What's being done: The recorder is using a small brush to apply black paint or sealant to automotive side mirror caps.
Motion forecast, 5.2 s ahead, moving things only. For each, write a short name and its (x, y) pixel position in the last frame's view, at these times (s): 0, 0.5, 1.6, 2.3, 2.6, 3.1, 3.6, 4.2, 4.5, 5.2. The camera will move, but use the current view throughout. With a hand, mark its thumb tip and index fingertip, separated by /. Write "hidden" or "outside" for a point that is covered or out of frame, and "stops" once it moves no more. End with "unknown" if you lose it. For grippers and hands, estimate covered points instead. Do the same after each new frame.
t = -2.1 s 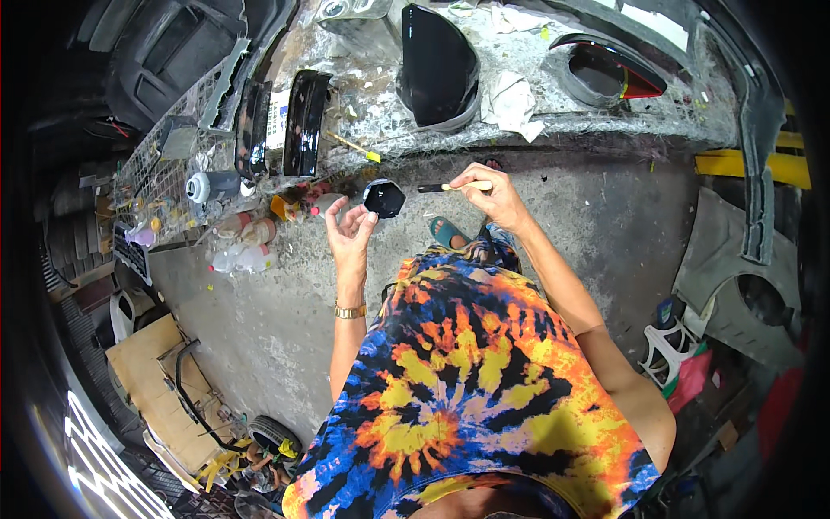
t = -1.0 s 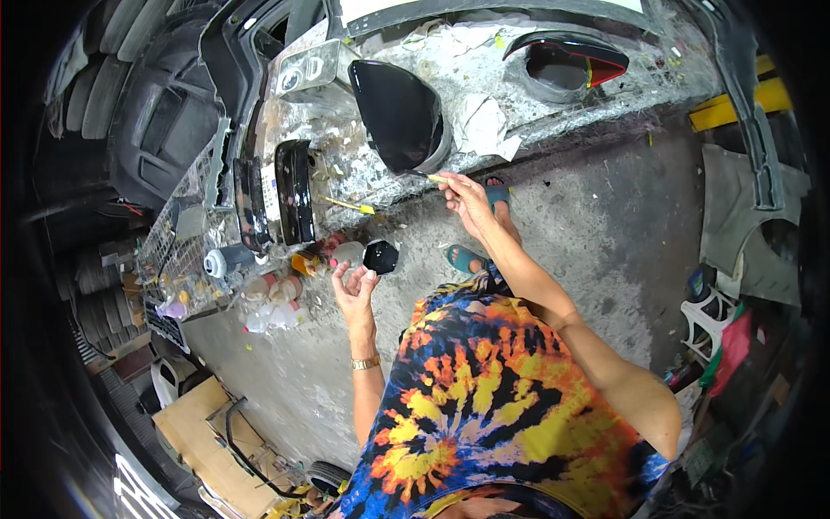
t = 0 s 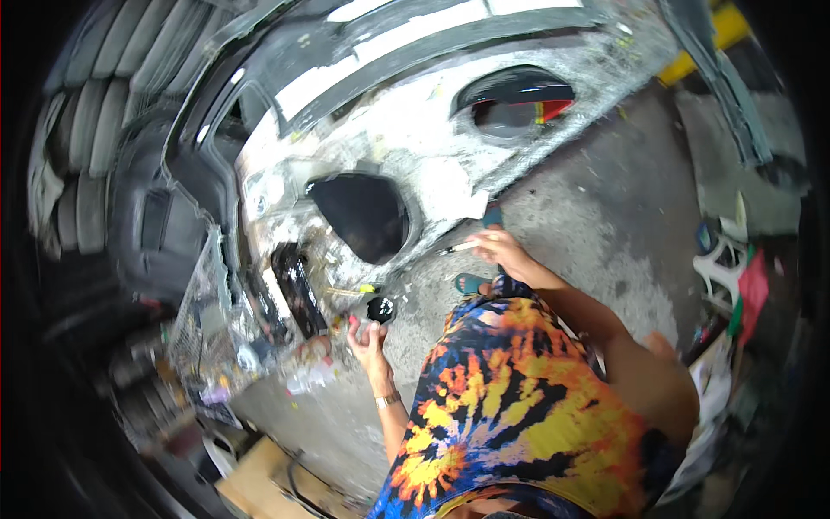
small wooden-handled paintbrush: (463, 247) (459, 219) (589, 181) (608, 94) (607, 90) (601, 70) (587, 46) outside outside (574, 151)
small cup of black paint: (380, 310) (382, 323) (467, 335) (472, 305) (482, 314) (517, 340) (528, 348) (521, 346) (463, 346) (372, 364)
left hand: (374, 325)/(358, 322) (376, 335)/(364, 337) (456, 351)/(448, 359) (462, 328)/(452, 344) (476, 339)/(467, 351) (515, 363)/(513, 372) (530, 366)/(530, 373) (521, 358)/(528, 357) (464, 351)/(473, 357) (387, 356)/(385, 357)
right hand: (477, 239)/(469, 242) (470, 202)/(458, 213) (599, 163)/(591, 173) (613, 80)/(608, 87) (610, 73)/(606, 81) (604, 53)/(603, 62) (590, 25)/(585, 33) outside outside (609, 141)/(592, 135)

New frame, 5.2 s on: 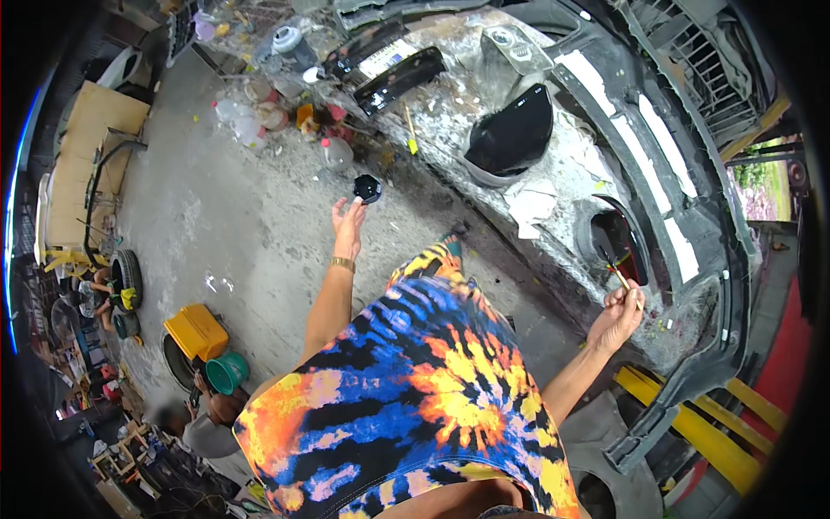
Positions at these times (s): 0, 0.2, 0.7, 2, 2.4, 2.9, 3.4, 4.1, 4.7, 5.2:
small wooden-handled paintbrush: (621, 278) (589, 283) (502, 218) (378, 204) (301, 248) (283, 170) (271, 104) (282, 114) (254, 68) (303, 35)
small cup of black paint: (367, 189) (338, 161) (262, 142) (236, 83) (267, 44) (254, 38) stops
left hand: (359, 200)/(347, 198) (326, 181)/(316, 171) (254, 165)/(242, 153) (231, 86)/(229, 90) (261, 47)/(259, 49) (245, 38)/(250, 41) (191, 3)/(205, 3) (111, 56)/(122, 43) (212, 80)/(220, 77) (201, 145)/(204, 148)
right hand: (635, 292)/(632, 284) (607, 295)/(601, 287) (527, 225)/(518, 218) (385, 197)/(382, 203) (309, 248)/(301, 252) (286, 171)/(282, 177) (271, 99)/(273, 105) (283, 111)/(283, 117) (253, 69)/(259, 69) (302, 33)/(308, 33)

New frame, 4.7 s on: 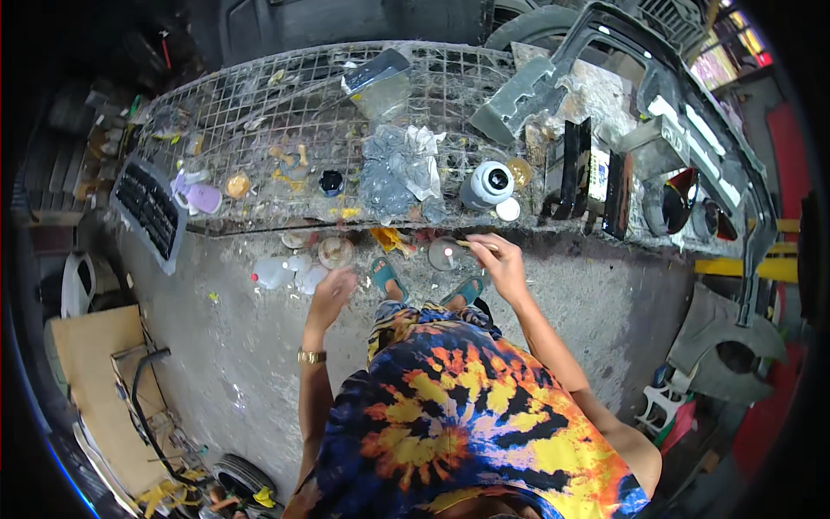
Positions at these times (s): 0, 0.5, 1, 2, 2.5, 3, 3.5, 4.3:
small wooden-handled paintbrush: (466, 244) (429, 155) (437, 157) (439, 215) (415, 188) stops
left hand: (354, 281)/(353, 267) (314, 344)/(316, 343) (309, 305)/(310, 297) (385, 184)/(383, 183) (389, 177)/(383, 169) (407, 174)/(407, 182) (407, 177)/(405, 179) (412, 168)/(407, 176)
right hand: (475, 247)/(472, 240) (432, 154)/(436, 151) (434, 151)/(437, 157) (448, 228)/(445, 217) (421, 195)/(420, 189) (420, 192)/(415, 186) (419, 194)/(415, 187) (423, 193)/(422, 186)

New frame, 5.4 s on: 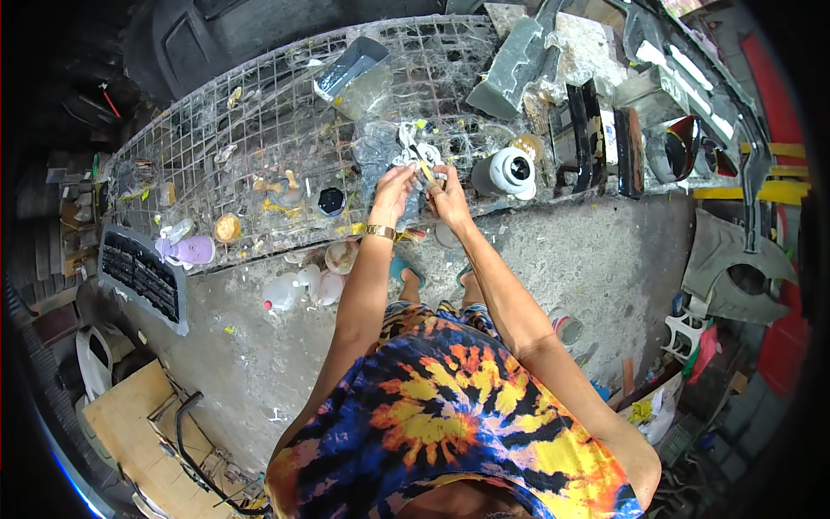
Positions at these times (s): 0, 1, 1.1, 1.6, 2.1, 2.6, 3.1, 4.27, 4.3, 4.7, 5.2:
small wooden-handled paintbrush: (427, 173) (446, 195) (446, 195) (340, 187) (292, 187) (333, 181) (441, 183) (302, 192) (295, 192) (290, 185) (445, 174)
left hand: (412, 164)/(412, 167) (405, 159)/(406, 163) (406, 163)/(409, 169) (390, 258)/(388, 250) (352, 315)/(354, 313) (345, 322)/(348, 322) (334, 303)/(338, 302) (336, 330)/(340, 328) (337, 331)/(341, 329) (357, 361)/(361, 359) (330, 317)/(333, 314)
right hand: (432, 188)/(428, 177) (461, 208)/(452, 197) (462, 211)/(458, 196) (358, 186)/(359, 179) (300, 189)/(302, 186) (347, 185)/(351, 179) (452, 184)/(449, 181) (325, 191)/(318, 188) (311, 191)/(304, 188) (296, 191)/(296, 188) (452, 172)/(451, 170)

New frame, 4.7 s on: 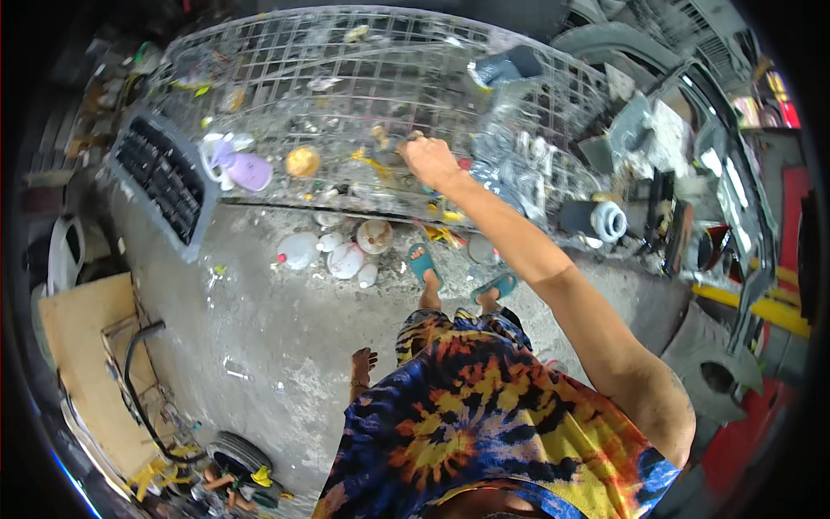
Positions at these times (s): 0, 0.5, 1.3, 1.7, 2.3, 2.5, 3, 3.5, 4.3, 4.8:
small wooden-handled paintbrush: (401, 147) (544, 200) (550, 208) (540, 193) (422, 154) (397, 152) (512, 171) (539, 192) (542, 184) (541, 184)
left hand: (369, 346)/(371, 345) (359, 294)/(361, 291) (362, 310)/(363, 310) (361, 301)/(361, 299) (360, 320)/(363, 318) (366, 341)/(368, 339) (366, 328)/(367, 323) (355, 295)/(358, 290) (361, 305)/(363, 303) (361, 318)/(363, 317)
right hand: (405, 155)/(404, 152) (551, 201)/(551, 199) (556, 205)/(553, 203) (549, 198)/(546, 193) (443, 162)/(433, 153) (411, 160)/(404, 156) (525, 174)/(525, 171) (548, 192)/(546, 189) (550, 181)/(548, 180) (550, 186)/(546, 183)

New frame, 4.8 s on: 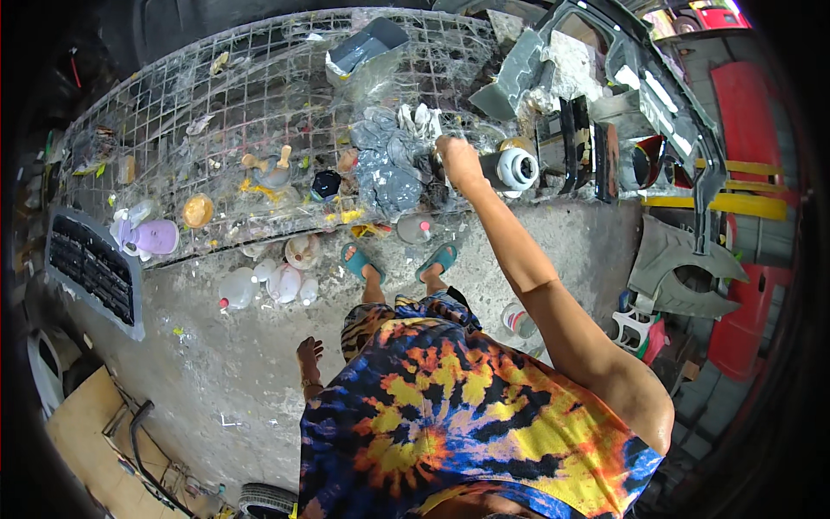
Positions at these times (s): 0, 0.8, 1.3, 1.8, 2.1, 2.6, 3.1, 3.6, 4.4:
small wooden-handled paintbrush: (437, 152) (427, 160) (299, 173) (294, 170) (431, 141) (436, 151) (432, 141) (343, 161) (400, 131)
left hand: (311, 337)/(313, 335) (311, 335)/(313, 333) (318, 341)/(321, 339) (327, 355)/(329, 354) (316, 338)/(318, 338) (312, 337)/(314, 335) (312, 337)/(314, 335) (318, 345)/(322, 343) (319, 340)/(322, 338)
right hand: (447, 151)/(442, 149) (440, 161)/(432, 156) (314, 171)/(309, 165) (310, 169)/(311, 165) (438, 139)/(434, 139) (443, 150)/(439, 147) (437, 145)/(434, 140) (371, 164)/(365, 159) (412, 137)/(407, 132)

